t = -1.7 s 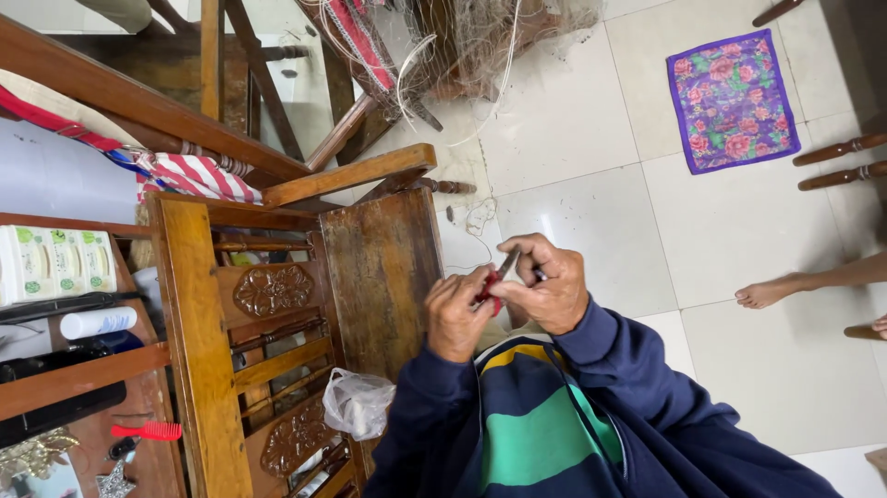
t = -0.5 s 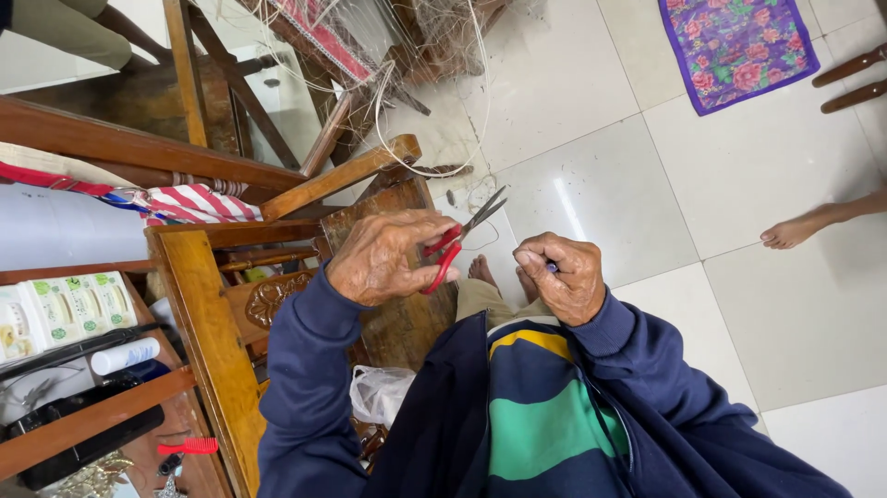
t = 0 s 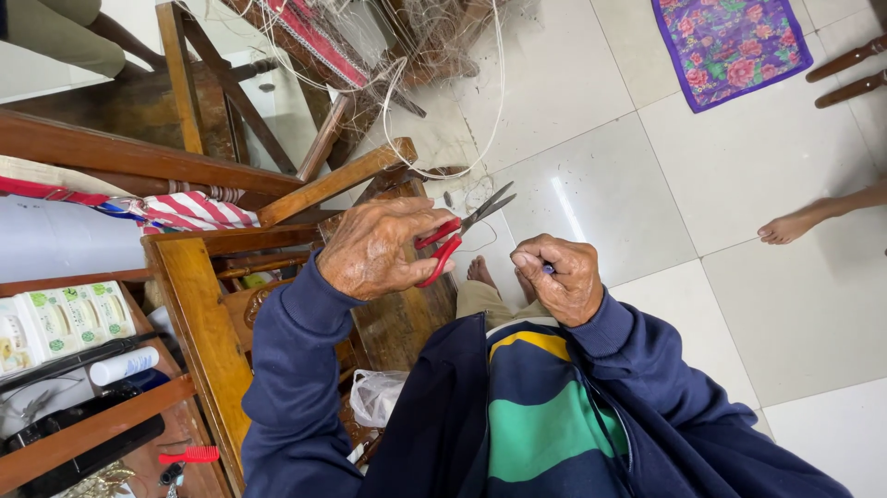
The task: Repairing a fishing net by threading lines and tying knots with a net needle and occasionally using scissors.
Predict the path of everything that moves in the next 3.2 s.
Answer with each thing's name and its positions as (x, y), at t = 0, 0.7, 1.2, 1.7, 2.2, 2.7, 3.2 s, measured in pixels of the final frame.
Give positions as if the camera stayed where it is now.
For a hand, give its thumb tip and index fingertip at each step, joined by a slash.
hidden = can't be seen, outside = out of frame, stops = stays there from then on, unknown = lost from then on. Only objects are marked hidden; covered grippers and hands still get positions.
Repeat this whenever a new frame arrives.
red-handled scissors: (460, 230) (456, 230) (408, 244) (335, 163) (340, 197) (332, 197) (332, 197)
blue net needle: (547, 268) (552, 261) (566, 230) (545, 243) (540, 251) (542, 234) (562, 223)
left hand: (452, 264)/(452, 215) (446, 262)/(451, 219) (421, 243)/(416, 240) (349, 164)/(338, 173) (347, 196)/(347, 206) (335, 196)/(322, 190) (345, 47)/outside
right hand: (519, 247)/(517, 265) (524, 245)/(520, 258) (542, 225)/(543, 218) (523, 240)/(529, 238) (522, 249)/(524, 246) (517, 231)/(519, 224) (533, 219)/(533, 212)

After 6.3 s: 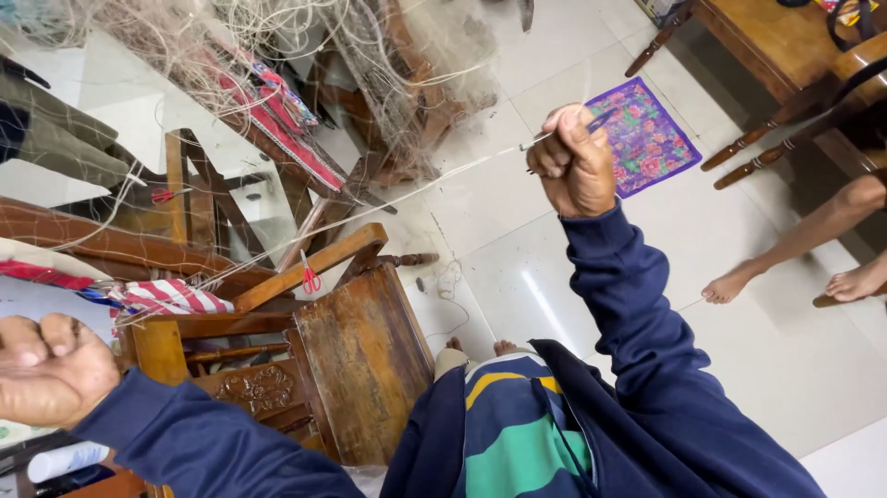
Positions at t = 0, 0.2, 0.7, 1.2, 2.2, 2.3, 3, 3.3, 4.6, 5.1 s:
blue net needle: (590, 127) (560, 141) (551, 138) (572, 144) (587, 192) (585, 200) (611, 195) (625, 168) (667, 177) hidden
fishing net with white line: (340, 104) (349, 95) (342, 106) (361, 102) (372, 110) (375, 106) (385, 119) (384, 120) (418, 123) (409, 127)
left hand: outside outside outside outside (198, 273)/(209, 261) (291, 253)/(312, 238) (436, 181)/(464, 190) (432, 190)/(460, 198) (401, 190)/(426, 138) (117, 194)/(135, 172)
right hand: (565, 117)/(552, 130) (534, 138)/(523, 144) (524, 130)/(511, 139) (543, 140)/(523, 145) (558, 186)/(544, 188) (555, 193)/(542, 194) (584, 187)/(570, 171) (610, 153)/(586, 145) (623, 169)/(633, 173) (755, 91)/(716, 106)

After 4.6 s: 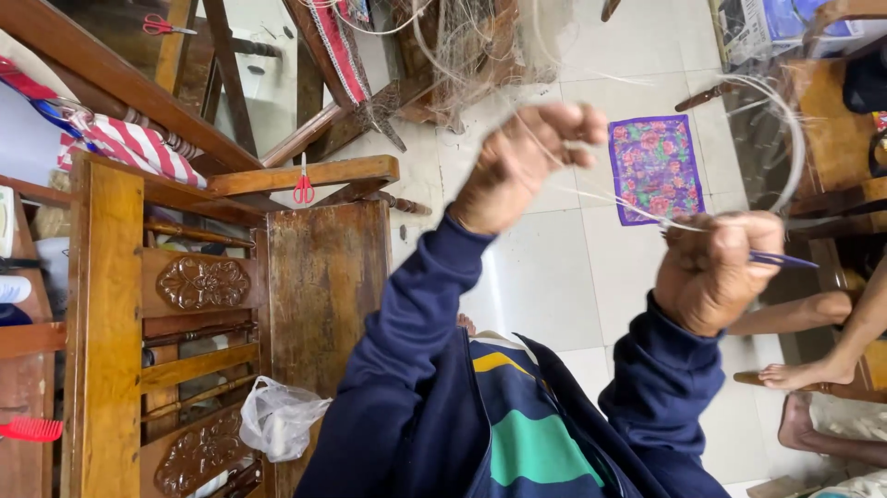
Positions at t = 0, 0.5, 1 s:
fishing net with white line: (513, 83) (493, 78) (469, 52)
left hand: (519, 168)/(572, 123) (166, 25)/(201, 8) (199, 106)/(224, 96)
right hand: (728, 232)/(727, 237) (843, 195)/(798, 193) outside

